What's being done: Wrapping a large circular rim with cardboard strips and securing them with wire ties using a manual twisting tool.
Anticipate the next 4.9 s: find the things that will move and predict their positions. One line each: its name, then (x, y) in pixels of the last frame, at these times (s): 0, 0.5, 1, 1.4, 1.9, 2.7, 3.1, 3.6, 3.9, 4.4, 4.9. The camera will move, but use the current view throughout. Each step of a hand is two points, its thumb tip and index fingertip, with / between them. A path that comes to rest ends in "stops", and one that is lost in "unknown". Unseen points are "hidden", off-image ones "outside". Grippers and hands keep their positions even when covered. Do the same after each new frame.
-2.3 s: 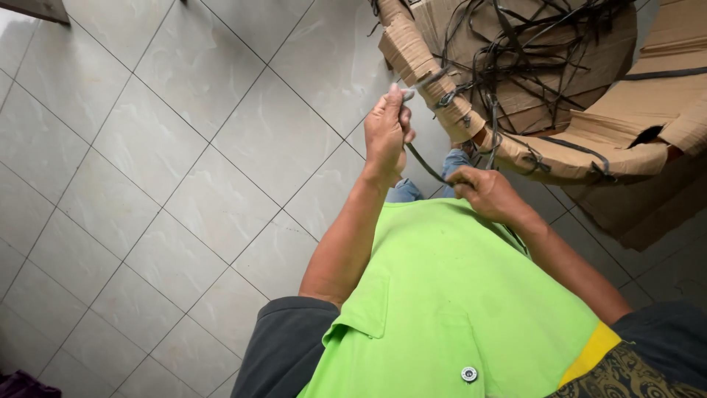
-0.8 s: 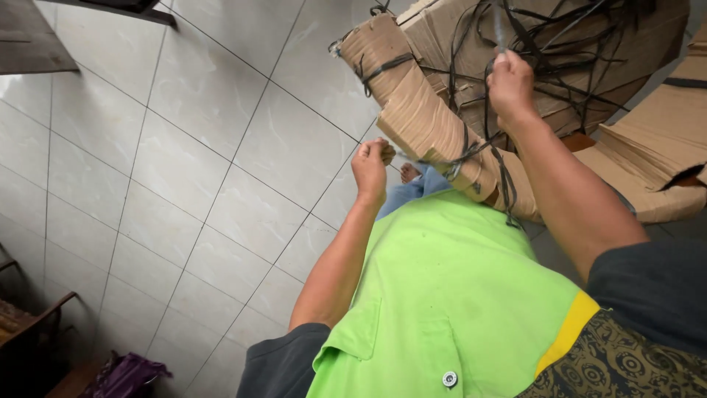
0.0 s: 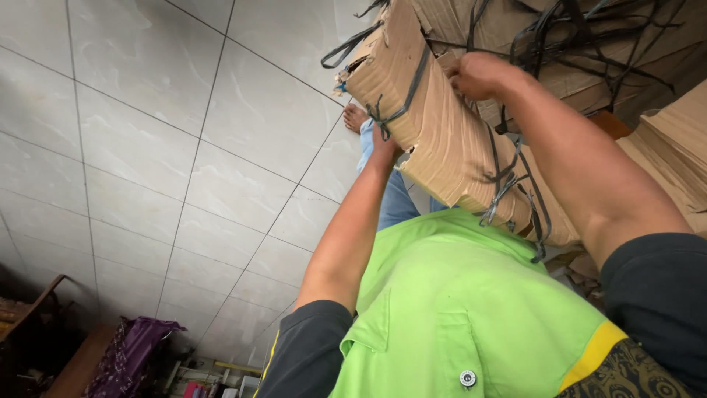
black plastic tie strip: (451, 75) (469, 120) (448, 176) (445, 173) (449, 169) (430, 170) (432, 173) (431, 173) (432, 177) (430, 172) (402, 182)
left hand: (398, 121)/(399, 115) (393, 193)/(388, 201) (418, 211)/(427, 216) (429, 182)/(435, 173) (432, 176)/(444, 172) (430, 180)/(429, 179) (422, 166)/(413, 182) (419, 170)/(413, 188) (418, 170)/(412, 188) (413, 172)/(411, 190) (389, 189)/(397, 186)
right hand: (455, 81)/(446, 85) (494, 128)/(492, 138) (441, 184)/(448, 189) (423, 185)/(431, 192) (433, 195)/(439, 199) (449, 160)/(451, 165) (444, 172)/(448, 174) (445, 177)/(449, 177) (447, 179)/(450, 181) (432, 180)/(436, 178) (422, 171)/(425, 177)

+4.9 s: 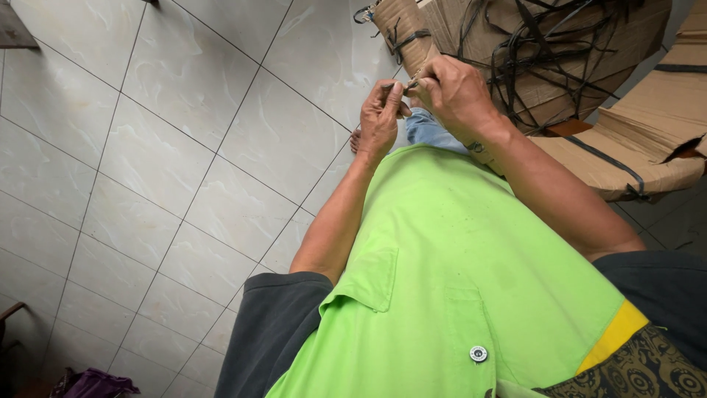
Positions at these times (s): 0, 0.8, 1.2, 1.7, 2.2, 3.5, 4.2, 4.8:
black plastic tie strip: (410, 87) (408, 87) (405, 83) (409, 79) (412, 77) (421, 75) (422, 72) (428, 61)
left hand: (400, 87)/(406, 90) (400, 83)/(407, 92) (402, 83)/(408, 91) (400, 80)/(408, 85) (403, 81)/(410, 86) (406, 90)/(412, 88) (423, 59)/(421, 70) (427, 61)/(417, 79)
right hand: (425, 80)/(428, 85) (419, 86)/(423, 86) (408, 72)/(414, 80) (420, 71)/(432, 73) (421, 76)/(420, 75) (438, 53)/(443, 64) (432, 57)/(439, 66) (437, 59)/(432, 56)

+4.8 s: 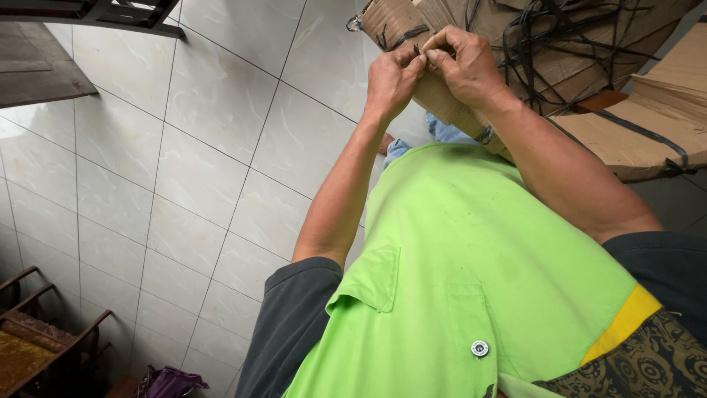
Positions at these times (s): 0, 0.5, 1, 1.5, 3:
left hand: (422, 56)/(413, 76) (417, 52)/(411, 77) (416, 52)/(413, 75) (417, 53)/(413, 77) (416, 65)/(405, 57)
right hand: (432, 53)/(426, 51) (438, 70)/(431, 63) (426, 69)/(429, 58) (427, 52)/(432, 71) (431, 74)/(421, 67)

